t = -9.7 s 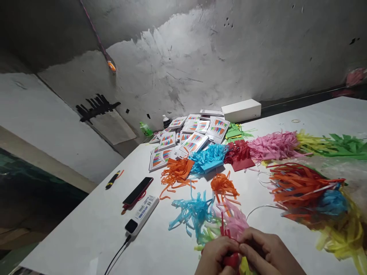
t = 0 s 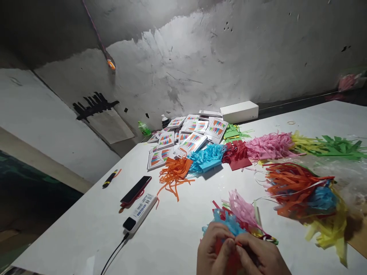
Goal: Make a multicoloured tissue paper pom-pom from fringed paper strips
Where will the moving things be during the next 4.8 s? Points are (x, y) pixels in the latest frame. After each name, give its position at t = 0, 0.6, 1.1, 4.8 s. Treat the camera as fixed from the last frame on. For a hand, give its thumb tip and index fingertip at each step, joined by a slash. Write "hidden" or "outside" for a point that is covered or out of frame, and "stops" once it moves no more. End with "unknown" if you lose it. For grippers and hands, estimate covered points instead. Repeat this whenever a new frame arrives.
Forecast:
multicoloured bunch of fringed tissue strips: (234, 231) (286, 215) (295, 200) (233, 232)
thin white string: (261, 199) (207, 202) (209, 214) hidden
left hand: (229, 239)/(233, 243) (138, 206)/(134, 215) (164, 197)/(163, 204) unknown

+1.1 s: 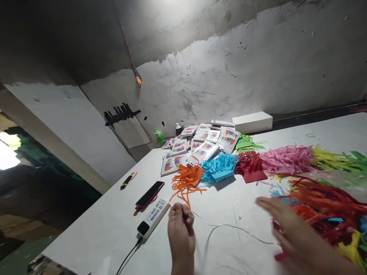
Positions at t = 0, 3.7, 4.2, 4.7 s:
multicoloured bunch of fringed tissue strips: (324, 222) (252, 249) (280, 272) outside
thin white string: (227, 226) hidden outside outside
right hand: (277, 219)/(258, 202) (294, 240)/(298, 248) outside outside

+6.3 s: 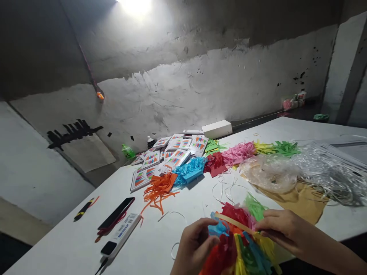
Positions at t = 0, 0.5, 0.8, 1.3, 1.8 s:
multicoloured bunch of fringed tissue strips: (238, 243) (239, 259) outside outside (243, 246)
thin white string: (224, 191) (224, 191) (224, 191) (239, 204) (230, 196)
left hand: (216, 234)/(218, 228) (233, 243)/(237, 256) (247, 251)/(239, 243) (250, 265)/(242, 231) (255, 269)/(247, 233)
right hand: (261, 230)/(254, 234) outside outside/(246, 264) outside (253, 247)/(251, 258)

